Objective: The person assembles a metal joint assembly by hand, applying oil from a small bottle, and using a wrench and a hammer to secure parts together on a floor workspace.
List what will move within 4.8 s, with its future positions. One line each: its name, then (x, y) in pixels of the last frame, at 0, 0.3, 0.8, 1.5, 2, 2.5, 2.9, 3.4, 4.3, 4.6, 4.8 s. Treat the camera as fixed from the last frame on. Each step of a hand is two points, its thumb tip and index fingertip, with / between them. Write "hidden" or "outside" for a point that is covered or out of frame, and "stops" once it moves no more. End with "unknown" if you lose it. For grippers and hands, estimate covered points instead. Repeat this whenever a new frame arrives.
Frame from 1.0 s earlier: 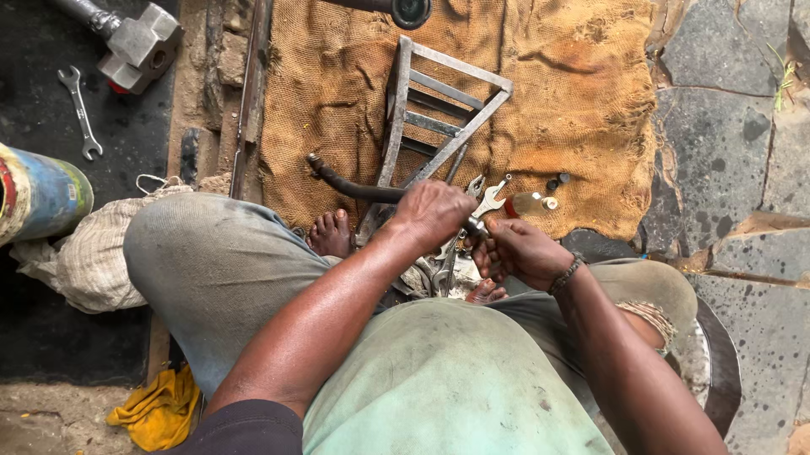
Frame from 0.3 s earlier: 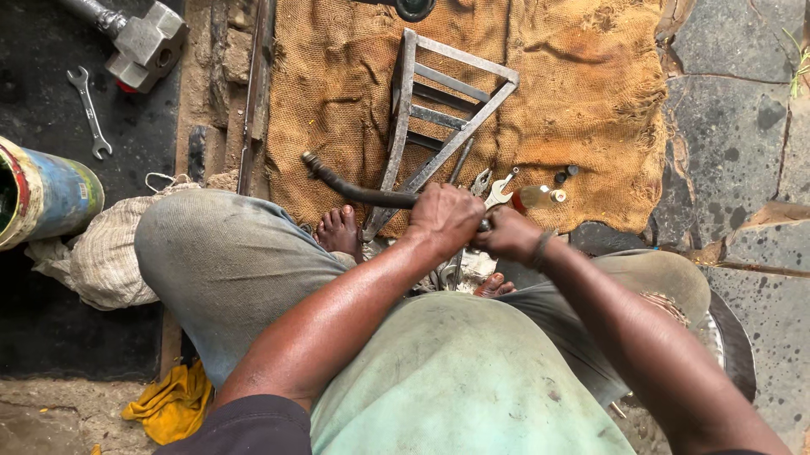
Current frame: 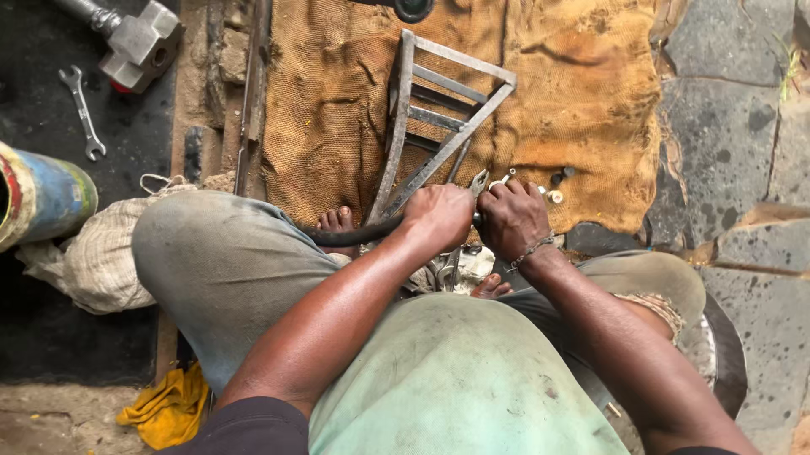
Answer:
black rubber hose with metal end fittings: (382, 229) (382, 213) (385, 223) (387, 206) (383, 220) (385, 215) (386, 176) (382, 216) (367, 230) stops
left hand: (453, 214)/(452, 215) (460, 221)/(455, 219) (448, 210)/(448, 210) (455, 202)/(453, 204) (452, 197)/(452, 203) (459, 192)/(458, 192) (466, 187)/(456, 192) (468, 202)/(461, 196) (457, 197)/(454, 195) stops
right hand: (481, 212)/(487, 206) (468, 245)/(466, 239) (478, 199)/(483, 200) (473, 221)/(479, 220) (479, 190)/(486, 197) (486, 183)/(495, 189) (465, 220)/(478, 223) (487, 197)/(492, 185) (488, 205)/(484, 186) stops

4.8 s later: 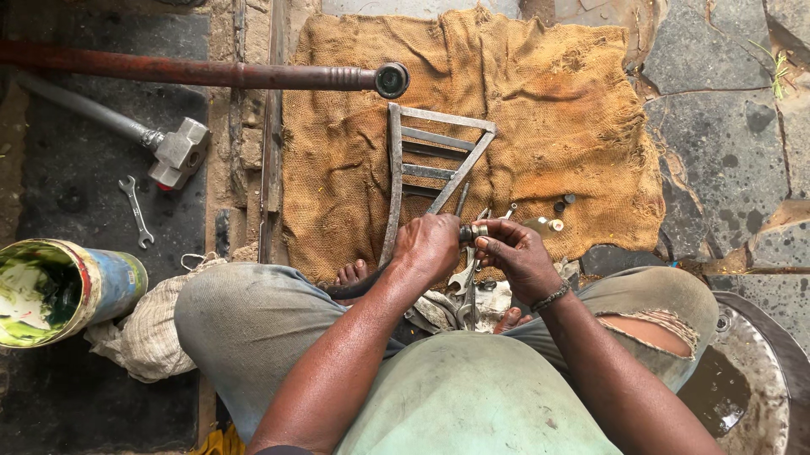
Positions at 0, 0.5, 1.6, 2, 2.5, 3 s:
black rubber hose with metal end fittings: (372, 278) (395, 274) (420, 295) (386, 276) (385, 278) (392, 283)
left hand: (450, 237)/(449, 238) (465, 248)/(460, 236) (460, 220)/(450, 227) (402, 192)/(396, 204) (406, 199)/(400, 205) (420, 207)/(404, 196)
right hand: (483, 240)/(474, 226) (476, 234)/(469, 224) (470, 197)/(463, 198) (483, 225)/(480, 222) (469, 243)/(465, 235) (469, 251)/(461, 247)

